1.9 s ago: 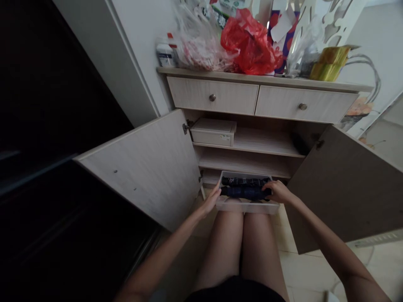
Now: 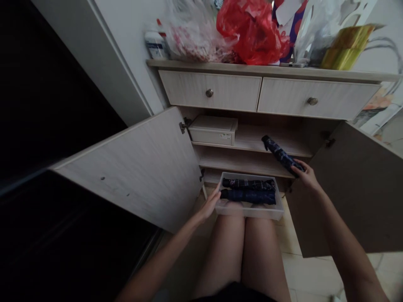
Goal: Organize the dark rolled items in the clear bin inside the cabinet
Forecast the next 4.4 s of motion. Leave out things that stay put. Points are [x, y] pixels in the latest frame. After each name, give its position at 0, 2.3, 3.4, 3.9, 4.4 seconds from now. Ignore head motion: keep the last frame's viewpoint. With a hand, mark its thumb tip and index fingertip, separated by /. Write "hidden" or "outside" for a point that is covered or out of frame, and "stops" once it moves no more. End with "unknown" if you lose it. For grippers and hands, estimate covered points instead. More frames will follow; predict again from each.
clear plastic bin: [249, 197] [258, 176] [278, 169] [279, 169] [284, 163]
white storage box case: [213, 131] [213, 131] [221, 133] [217, 142] [213, 150]
blue plaid folded umbrella: hidden [260, 186] [276, 173] [277, 172] [284, 169]
navy folded umbrella: [248, 196] [257, 174] [278, 166] [279, 165] [285, 161]
black patterned folded umbrella: [248, 185] [258, 163] [279, 157] [281, 157] [287, 152]
left hand: [221, 191]/[221, 181] [232, 183]/[229, 165] [232, 136]/[232, 131] unknown

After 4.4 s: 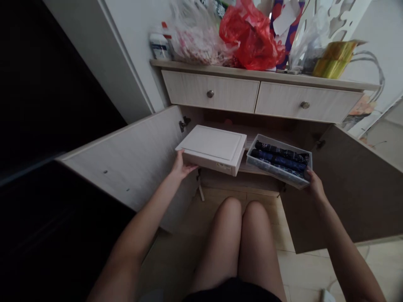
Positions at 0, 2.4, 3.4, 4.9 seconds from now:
white storage box case: [212, 149] [247, 138] [248, 129] [249, 129]
left hand: [184, 149]/[187, 153] [230, 138]/[223, 141] [230, 135]/[230, 136] unknown
right hand: [304, 170]/[301, 166] [278, 136]/[271, 138] [267, 138]/[268, 139] unknown

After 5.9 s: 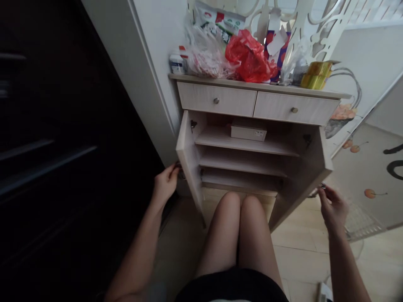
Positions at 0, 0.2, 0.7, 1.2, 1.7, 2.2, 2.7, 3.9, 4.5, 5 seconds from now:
left cabinet door: [190, 166] [205, 160] [217, 154] [218, 150] [217, 148] [218, 147] [217, 148] [217, 148] [217, 148] [209, 153]
right cabinet door: [299, 169] [291, 166] [278, 159] [279, 155] [280, 153] [280, 152] [279, 153] [279, 153] [280, 154] [285, 158]
left hand: [177, 169]/[179, 164] [210, 162]/[211, 158] [240, 146]/[238, 149] [244, 141]/[242, 143] [245, 138]/[243, 140] [245, 136]/[244, 138] [245, 136]/[244, 139] [232, 139]/[232, 133] [242, 142]/[242, 142] [223, 160]/[223, 160]

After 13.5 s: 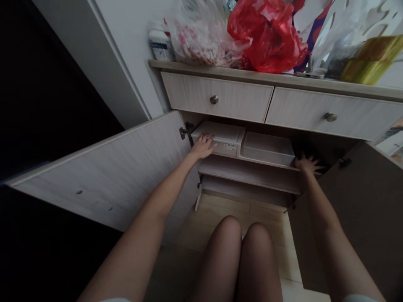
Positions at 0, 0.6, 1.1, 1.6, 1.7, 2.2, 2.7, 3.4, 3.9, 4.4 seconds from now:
left cabinet door: [129, 174] [129, 174] [129, 174] [140, 184] [150, 186] [208, 173] [217, 165] [217, 159] stops
right cabinet door: [353, 214] [353, 214] [353, 214] [360, 221] [353, 219] [313, 189] [302, 180] [302, 174] stops
right hand: [295, 157]/[302, 153] [316, 189]/[319, 177] unknown

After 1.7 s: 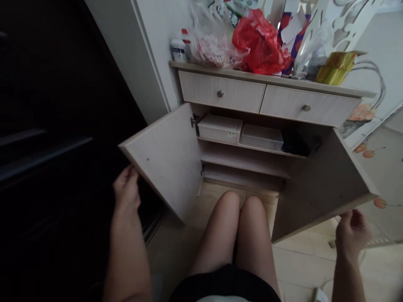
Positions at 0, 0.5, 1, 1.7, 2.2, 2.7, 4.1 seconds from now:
left cabinet door: [169, 159] [214, 151] [220, 148] [219, 144] stops
right cabinet door: [322, 185] [294, 163] [287, 159] [287, 154] stops
left hand: [142, 167]/[139, 165] [227, 156]/[227, 156] [243, 145]/[244, 145] [247, 140]/[247, 139] [248, 138]/[248, 138] [248, 137]/[248, 137] [244, 128]/[242, 139]
right hand: [346, 210]/[343, 208] [278, 166]/[279, 169] [260, 144]/[261, 148] [257, 138]/[258, 141] [256, 137]/[258, 139] [256, 135]/[257, 139] [262, 131]/[262, 139]

